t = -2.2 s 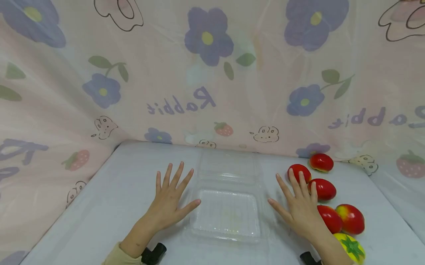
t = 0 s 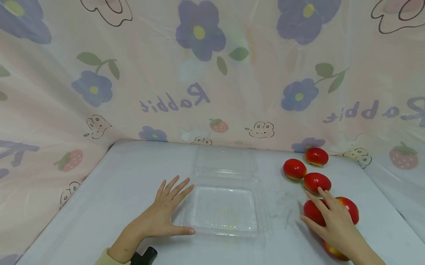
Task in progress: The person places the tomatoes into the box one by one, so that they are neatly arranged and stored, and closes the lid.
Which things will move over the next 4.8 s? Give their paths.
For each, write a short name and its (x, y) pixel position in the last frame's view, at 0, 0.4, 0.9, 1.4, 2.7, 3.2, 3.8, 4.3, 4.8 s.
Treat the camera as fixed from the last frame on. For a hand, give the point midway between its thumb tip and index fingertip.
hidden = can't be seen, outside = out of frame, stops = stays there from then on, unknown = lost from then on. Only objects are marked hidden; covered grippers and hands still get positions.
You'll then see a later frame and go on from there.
red tomato: (315, 212) (315, 212) (315, 212) (309, 203) (279, 190) (263, 185) (252, 185) (245, 188) (242, 192)
right hand: (307, 210) (307, 211) (308, 212) (303, 204) (276, 194) (261, 190) (249, 189) (241, 194) (239, 197)

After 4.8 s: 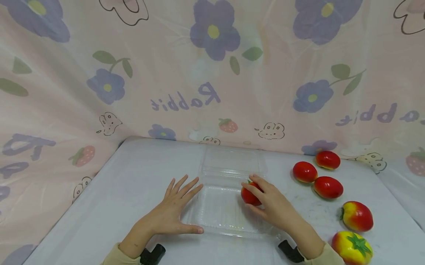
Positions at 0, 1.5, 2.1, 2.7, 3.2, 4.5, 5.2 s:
right hand: (247, 198) (270, 196) (286, 199) (299, 207) (312, 217) (343, 239) (339, 237)

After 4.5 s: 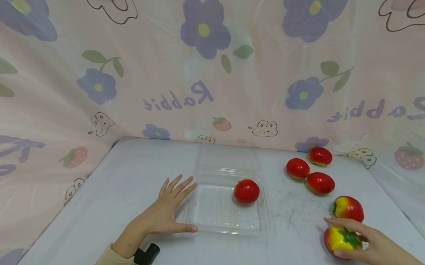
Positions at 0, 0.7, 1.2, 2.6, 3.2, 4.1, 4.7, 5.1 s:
red and yellow tomato: (343, 241) (336, 233) (325, 220) (297, 197) (285, 192) (262, 193) (253, 201) (251, 209)
right hand: (335, 233) (331, 231) (320, 219) (293, 200) (283, 195) (259, 197) (250, 206) (247, 214)

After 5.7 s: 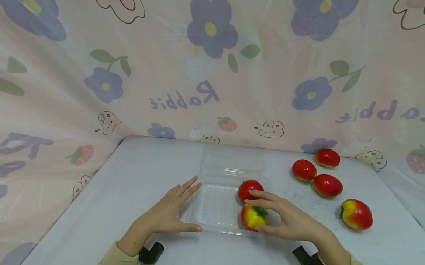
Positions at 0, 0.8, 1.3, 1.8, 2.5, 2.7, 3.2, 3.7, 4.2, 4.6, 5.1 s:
red and yellow tomato: (304, 170) (304, 170) (304, 170) (304, 170) (304, 170) (304, 170) (304, 169) (302, 169) (298, 168) (293, 169) (288, 166)
right hand: (252, 218) (273, 193) (284, 185) (295, 176) (303, 167) (304, 167) (302, 168) (301, 172) (296, 171) (291, 172) (287, 172)

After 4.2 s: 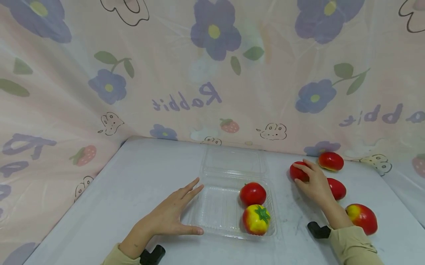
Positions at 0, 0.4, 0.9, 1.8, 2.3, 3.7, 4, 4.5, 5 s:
red and yellow tomato: (301, 172) (296, 172) (290, 169) (278, 168) (267, 168) (236, 180) (233, 183) (229, 186) (224, 193)
right hand: (298, 174) (294, 175) (290, 175) (277, 175) (268, 176) (239, 188) (237, 191) (233, 193) (229, 199)

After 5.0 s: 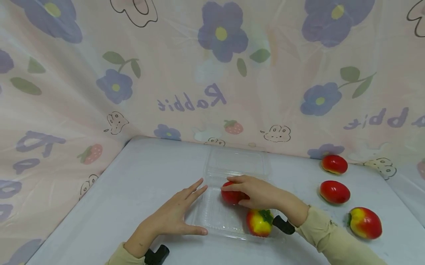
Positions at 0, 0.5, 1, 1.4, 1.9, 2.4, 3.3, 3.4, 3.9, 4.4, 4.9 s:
red and yellow tomato: (232, 193) (223, 199) stops
right hand: (233, 200) (237, 197) (254, 193) (269, 191) (287, 192) (300, 193) (320, 200) (323, 201) (336, 211) (345, 217) (353, 221)

